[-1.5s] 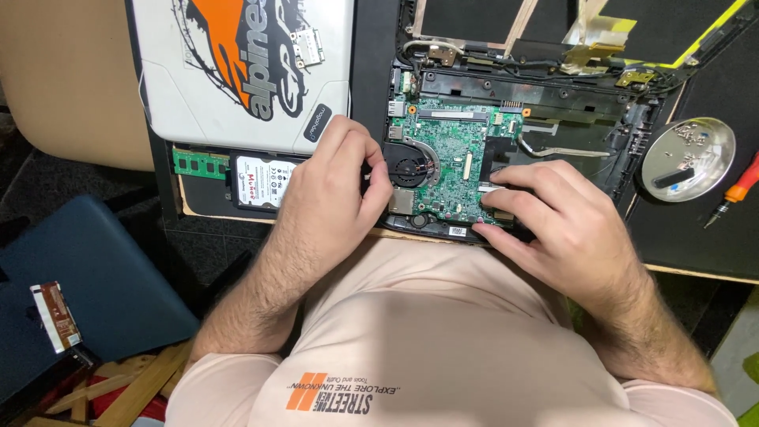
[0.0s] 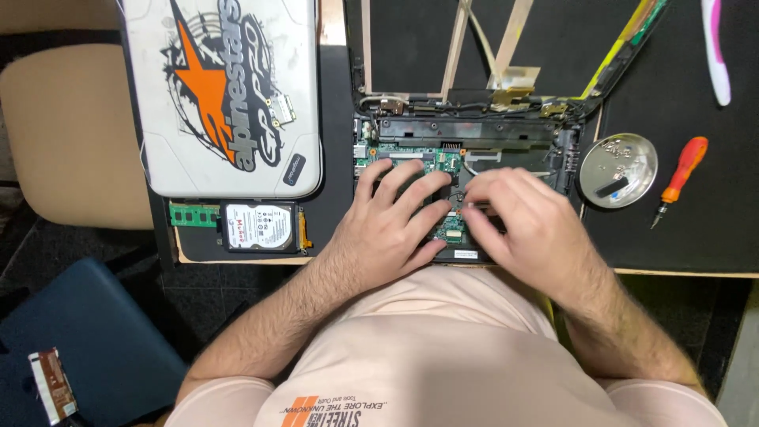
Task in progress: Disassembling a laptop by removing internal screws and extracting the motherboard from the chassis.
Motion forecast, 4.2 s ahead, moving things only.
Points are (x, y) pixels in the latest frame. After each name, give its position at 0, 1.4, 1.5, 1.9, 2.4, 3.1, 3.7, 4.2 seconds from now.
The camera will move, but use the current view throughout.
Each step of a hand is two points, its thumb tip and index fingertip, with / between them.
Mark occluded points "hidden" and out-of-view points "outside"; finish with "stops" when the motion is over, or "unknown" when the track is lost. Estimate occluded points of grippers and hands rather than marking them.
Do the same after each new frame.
red and orange screwdriver: (678, 178) (678, 178) (678, 178) (678, 178) (678, 178) (678, 178) (679, 169) (746, 184)
left hand: (445, 237)/(443, 204) (446, 236)/(440, 206) (454, 245)/(442, 203) (450, 242)/(433, 203) (448, 236)/(437, 195) (451, 241)/(440, 199) (441, 228)/(437, 202) (428, 228)/(420, 223)
right hand: (467, 205)/(472, 201) (490, 194)/(484, 189) (483, 201)/(476, 193) (460, 189)/(462, 188) (464, 227)/(462, 221) (586, 237)/(564, 245) (675, 165)/(690, 177) (743, 182)/(756, 175)

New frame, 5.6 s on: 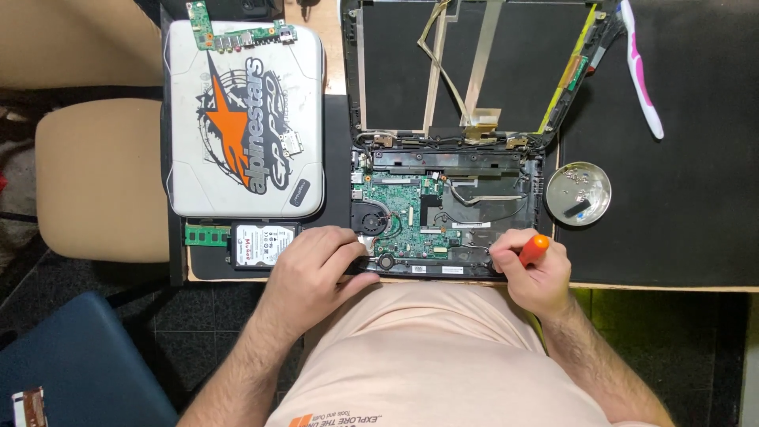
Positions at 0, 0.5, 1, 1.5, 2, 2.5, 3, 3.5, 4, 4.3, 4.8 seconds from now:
left hand: (379, 269)/(363, 248) (358, 245)/(355, 237) (373, 243)/(386, 209) (362, 254)/(388, 215) stops
right hand: (496, 247)/(497, 260) (509, 250)/(510, 271) (500, 246)/(505, 271) (497, 244)/(503, 271) stops

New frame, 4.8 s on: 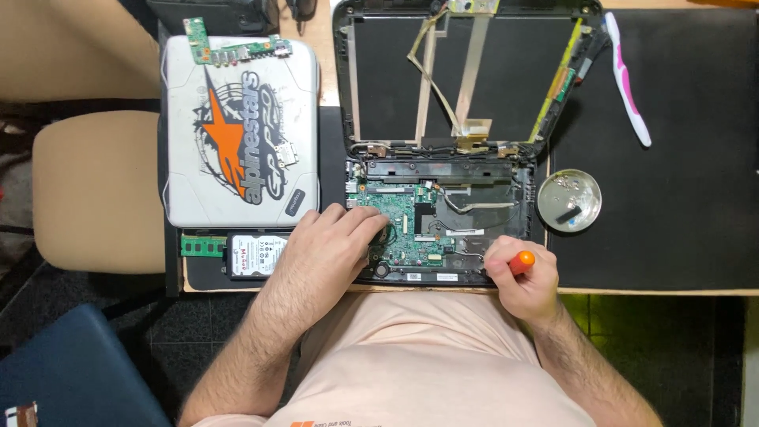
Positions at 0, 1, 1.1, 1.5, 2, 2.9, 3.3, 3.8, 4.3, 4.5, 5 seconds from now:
red and orange screwdriver: (519, 263) (668, 233) (662, 226) (648, 217) (634, 196) (632, 188) (630, 187) (637, 205) (490, 228) (464, 245) (446, 252)
left hand: (357, 261)/(382, 220) (409, 234)/(389, 202) (410, 234)/(390, 202) (416, 238)/(391, 201) (422, 245)/(392, 202) (419, 240)/(392, 200) (420, 241)/(393, 201) (418, 238)/(395, 207) (418, 249)/(406, 239) (410, 266)/(401, 257) (416, 269)/(412, 259)
right hand: (487, 251)/(491, 275) (651, 212)/(672, 216) (640, 204)/(676, 212) (615, 204)/(683, 214) (609, 192)/(676, 175) (612, 185)/(668, 173) (609, 185)/(666, 172) (624, 200)/(691, 186) (470, 236)/(520, 211) (446, 255)/(485, 229) (432, 257)/(457, 236)

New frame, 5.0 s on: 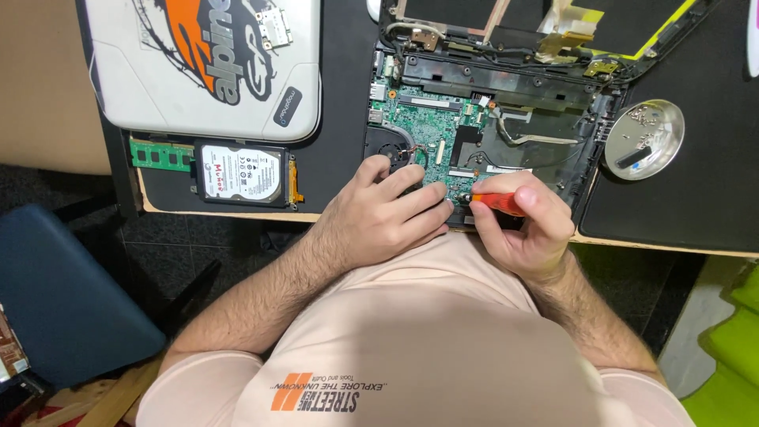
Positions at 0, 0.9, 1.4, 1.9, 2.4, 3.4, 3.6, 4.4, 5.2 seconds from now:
red and orange screwdriver: (495, 202) (490, 201) (480, 216) (483, 213) (484, 217) (489, 225) (485, 223) (492, 223) (661, 195)
left hand: (453, 220)/(446, 205) (454, 228)/(446, 206) (451, 230)/(446, 206) (450, 231)/(442, 206) (453, 231)/(443, 207) (458, 231)/(448, 207) (458, 231)/(448, 207) (461, 235)/(450, 205) (463, 237)/(459, 207)
right hand: (471, 203)/(520, 187) (471, 203)/(507, 188) (464, 214)/(488, 219) (468, 215)/(493, 218) (469, 211)/(494, 222) (472, 215)/(489, 231) (462, 218)/(487, 232) (473, 220)/(489, 229) (622, 194)/(719, 197)

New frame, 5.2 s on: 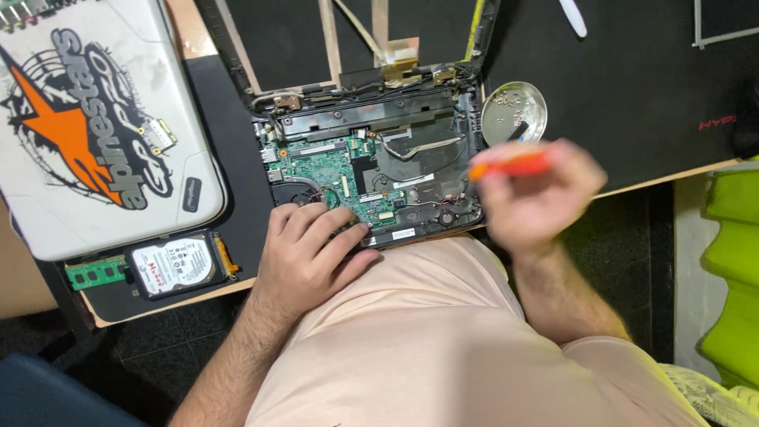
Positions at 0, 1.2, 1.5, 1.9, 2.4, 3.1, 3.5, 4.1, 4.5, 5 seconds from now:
red and orange screwdriver: (506, 166) (584, 96) (583, 97) (581, 97) (605, 96) (600, 89) (488, 147) (371, 191) (372, 195) (369, 213)
left hand: (380, 253)/(369, 228) (373, 245)/(357, 229) (373, 244)/(357, 230) (374, 244)/(358, 229) (375, 245)/(357, 230) (376, 245)/(358, 231) (358, 249)/(345, 241) (339, 242)/(326, 238) stops
right hand: (481, 175)/(544, 154) (570, 99)/(629, 77) (567, 98)/(625, 76) (566, 101)/(624, 77) (595, 96)/(667, 77) (591, 88)/(662, 63) (479, 155)/(531, 107) (368, 200)/(390, 151) (368, 209)/(395, 160) (366, 229)/(396, 186)

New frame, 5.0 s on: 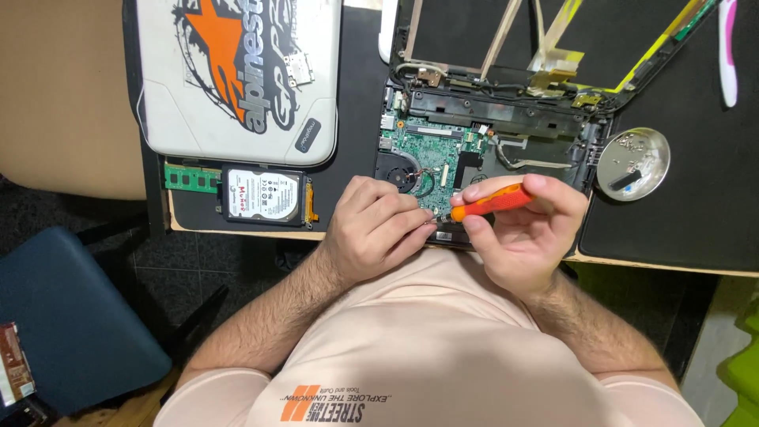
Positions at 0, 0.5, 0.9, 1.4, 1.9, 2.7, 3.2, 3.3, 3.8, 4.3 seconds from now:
red and orange screwdriver: (485, 205) (462, 209) (422, 212) (416, 214) (409, 220) (401, 226) (405, 225) (399, 227) (410, 223) (407, 227)
left hand: (435, 224)/(427, 215) (398, 229)/(390, 219) (394, 238)/(391, 224) (394, 244)/(392, 225) (402, 244)/(393, 226) (405, 244)/(390, 232) stops
right hand: (471, 220)/(529, 188) (444, 217)/(495, 198) (413, 217)/(435, 204) (410, 217)/(425, 207) (403, 221)/(407, 222) (396, 226)/(386, 230) (401, 238)/(395, 238) (390, 236)/(378, 236) (402, 233)/(397, 234) (406, 237)/(394, 236)

